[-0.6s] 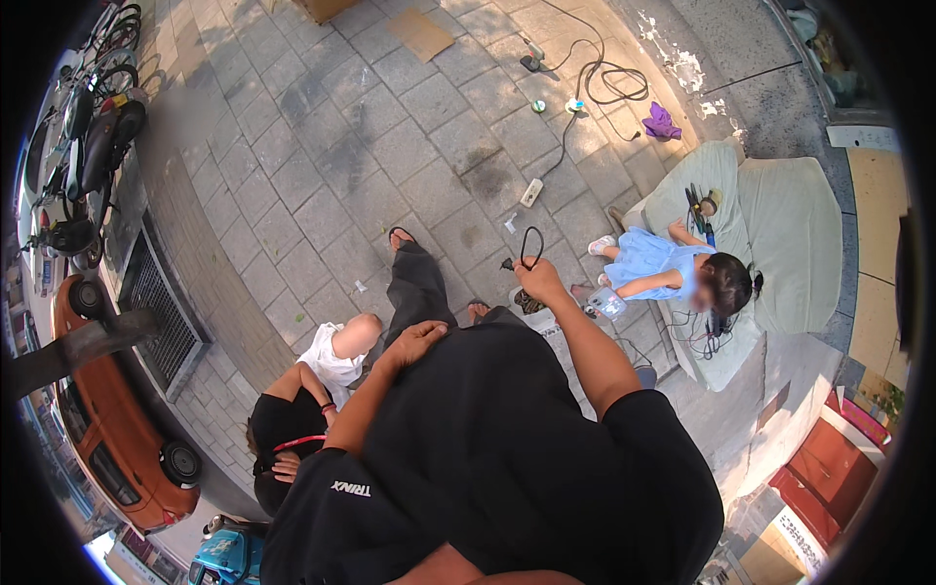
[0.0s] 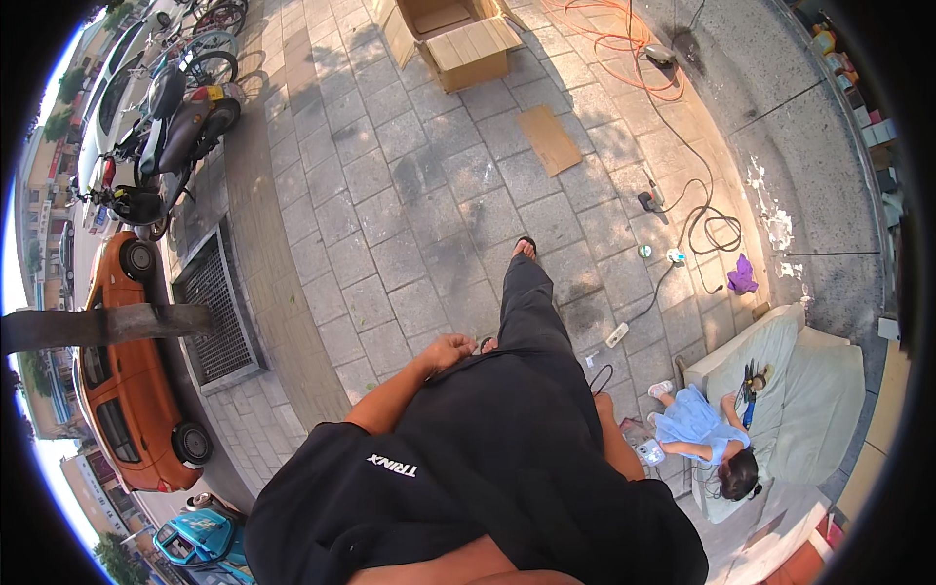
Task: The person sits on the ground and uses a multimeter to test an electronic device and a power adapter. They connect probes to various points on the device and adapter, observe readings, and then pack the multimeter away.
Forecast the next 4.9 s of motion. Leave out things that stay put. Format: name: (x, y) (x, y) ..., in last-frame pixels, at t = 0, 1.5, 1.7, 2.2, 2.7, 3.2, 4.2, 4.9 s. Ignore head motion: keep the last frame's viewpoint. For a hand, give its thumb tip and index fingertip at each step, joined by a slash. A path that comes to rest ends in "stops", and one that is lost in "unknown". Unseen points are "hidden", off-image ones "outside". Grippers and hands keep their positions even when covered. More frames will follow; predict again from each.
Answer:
short black cable: (601, 380) (651, 73) outside outside outside outside outside outside
left hand: (472, 346)/(474, 348) (477, 63)/(475, 72) outside/(533, 8) outside outside outside outside outside
right hand: (583, 396)/(588, 400) (638, 98)/(640, 108) (614, 16)/(619, 25) outside outside outside outside outside

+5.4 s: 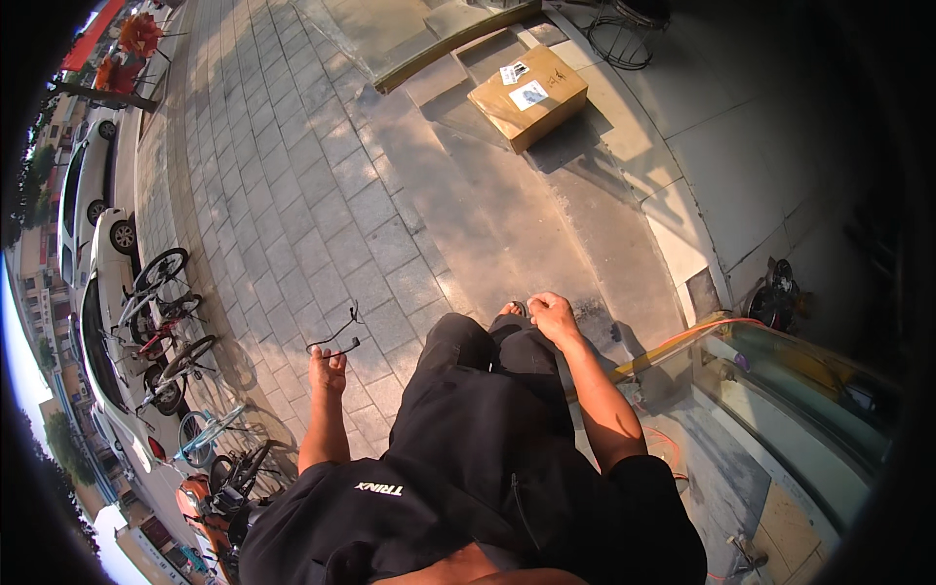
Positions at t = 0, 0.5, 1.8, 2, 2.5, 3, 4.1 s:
short black cable: (336, 336) (358, 244) hidden hidden hidden hidden hidden
left hand: (313, 344)/(318, 345) (424, 226)/(430, 242) (704, 70)/(686, 77) (711, 55)/(695, 61) (725, 10)/(715, 16) outside/(725, 8) unknown
right hand: (531, 301)/(529, 302) (625, 341)/(630, 344) (769, 223)/(772, 223) (787, 172)/(792, 172) (809, 99)/(814, 104) (796, 38)/(801, 41) outside

